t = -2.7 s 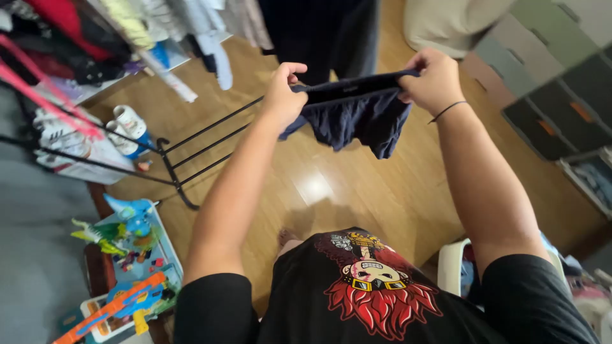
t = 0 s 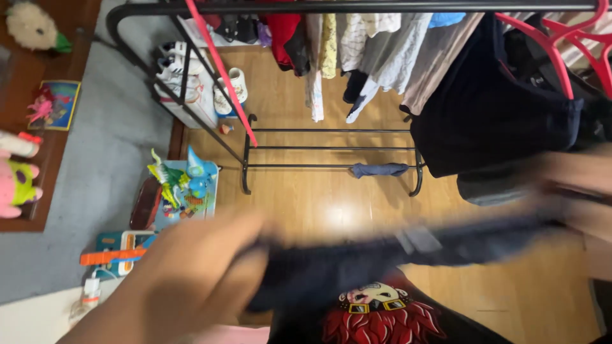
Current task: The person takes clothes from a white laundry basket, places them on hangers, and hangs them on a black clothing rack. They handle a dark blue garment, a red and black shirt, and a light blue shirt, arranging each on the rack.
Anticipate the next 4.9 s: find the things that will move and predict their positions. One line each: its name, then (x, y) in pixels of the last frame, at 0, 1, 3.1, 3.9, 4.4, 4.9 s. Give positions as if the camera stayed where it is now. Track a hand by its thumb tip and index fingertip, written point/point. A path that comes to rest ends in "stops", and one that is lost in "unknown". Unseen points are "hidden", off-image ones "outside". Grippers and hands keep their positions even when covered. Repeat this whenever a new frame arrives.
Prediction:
navy blue shorts: (392, 256) (310, 227) (250, 272) (241, 277) (246, 272) (244, 270)
left hand: (257, 255)/(276, 254) (269, 228)/(271, 221) (238, 283)/(240, 273) stops
right hand: (576, 173)/(546, 161) (352, 224)/(344, 218) outside unknown

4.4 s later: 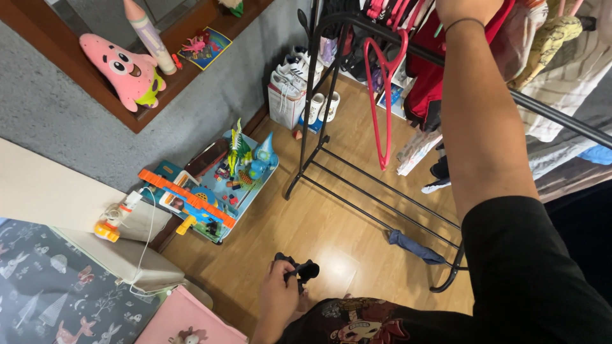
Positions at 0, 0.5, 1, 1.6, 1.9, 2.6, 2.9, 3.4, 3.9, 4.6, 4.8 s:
navy blue shorts: (301, 270) (301, 267) (321, 263) (353, 252) (368, 242) (365, 253) (364, 247) (406, 275) (412, 249) (414, 248) (422, 247)
light blue plastic hanger: hidden hidden (502, 76) (468, 183) (504, 216) (394, 239) (394, 241) (405, 248) (424, 234) (408, 218) (411, 220)
left hand: (290, 279)/(293, 271) (292, 276)/(296, 269) (308, 262)/(312, 258) (345, 236)/(347, 229) (365, 224)/(371, 216) (353, 217)/(370, 210) (334, 200)/(352, 195) (376, 252)/(383, 230) (378, 225)/(373, 225) (376, 204)/(367, 202) (374, 202)/(366, 199)

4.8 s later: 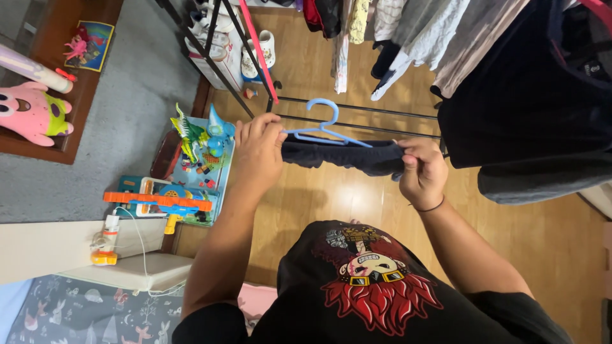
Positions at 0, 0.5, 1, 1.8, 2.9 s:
navy blue shorts: (342, 157) (334, 166) (357, 172) (401, 170) (490, 67)
light blue plastic hanger: (323, 135) (324, 137) (346, 143) (419, 139) (530, 8)
left hand: (285, 133)/(280, 134) (288, 132)/(287, 130) (311, 137)/(305, 127) (352, 143)/(345, 115) (324, 175)/(322, 158)
right hand: (408, 156)/(407, 154) (382, 167)/(387, 158) (410, 181)/(402, 171) (459, 182)/(463, 182) (550, 67)/(555, 77)

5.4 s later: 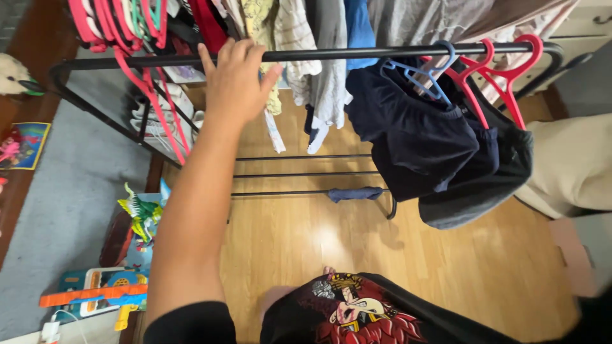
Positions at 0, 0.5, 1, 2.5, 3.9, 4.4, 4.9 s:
beige pants on a gray hanger: hidden hidden (426, 211) (295, 144) (290, 111) stops
white printed shorts on a cream hanger: hidden hidden hidden hidden (351, 47) (367, 134) (380, 207)
left hand: (277, 64)/(262, 49) (276, 60)/(255, 64) (278, 60)/(258, 61) (277, 66)/(261, 67) (290, 72)/(272, 77) (284, 70)/(268, 64) (281, 67)/(260, 67)

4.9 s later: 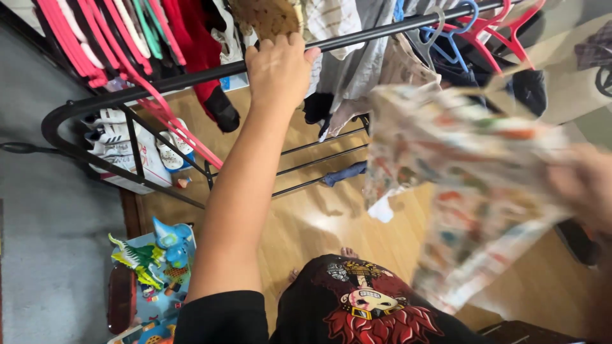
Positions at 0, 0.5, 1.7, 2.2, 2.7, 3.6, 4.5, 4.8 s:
white printed shorts on a cream hanger: (459, 172) (373, 112) (374, 144) stops
yellow patterned shorts on a light pink hanger: (268, 17) (268, 17) (255, 13) (380, 32) (363, 71) (338, 131) (330, 129) (330, 129)
red and black garment on a white hanger: (199, 57) (199, 57) (199, 57) (199, 57) (199, 57) (199, 57) (196, 7) (166, 39)
left hand: (317, 47)/(293, 52) (309, 46)/(286, 52) (309, 55)/(292, 58) (317, 57)/(295, 61) (312, 59)/(296, 56) (297, 29)/(275, 38) outside (166, 32)/outside
right hand: (524, 172)/(527, 161) (422, 119)/(434, 119) outside (461, 28)/(467, 31) unknown

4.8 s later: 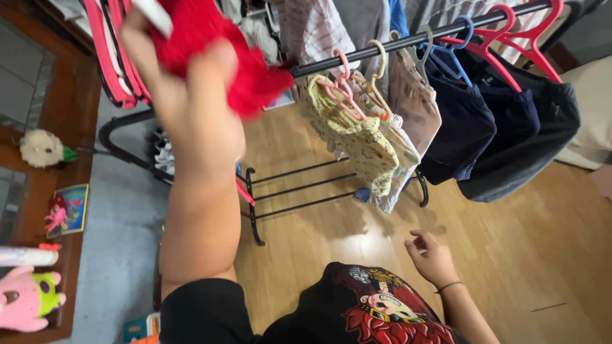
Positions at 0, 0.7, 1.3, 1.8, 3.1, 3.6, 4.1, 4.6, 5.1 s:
red and black garment on a white hanger: (215, 57) (326, 194) (311, 130) (309, 151) (309, 151) (309, 151) (313, 143) (270, 160) (223, 186)
hot pink plastic hanger: (243, 191) (243, 191) (243, 191) (190, 171) hidden hidden hidden hidden hidden
left hand: (216, 53)/(163, 5) (342, 164)/(318, 154) (324, 130)/(294, 126) (213, 142)/(193, 140) unknown
right hand: (408, 243)/(411, 235) (404, 249)/(406, 240) (402, 257)/(404, 249) (375, 244)/(373, 233) (376, 257)/(375, 248) (388, 257)/(389, 251) (321, 161)/(338, 131) (272, 161)/(271, 151) (232, 165)/(229, 145)

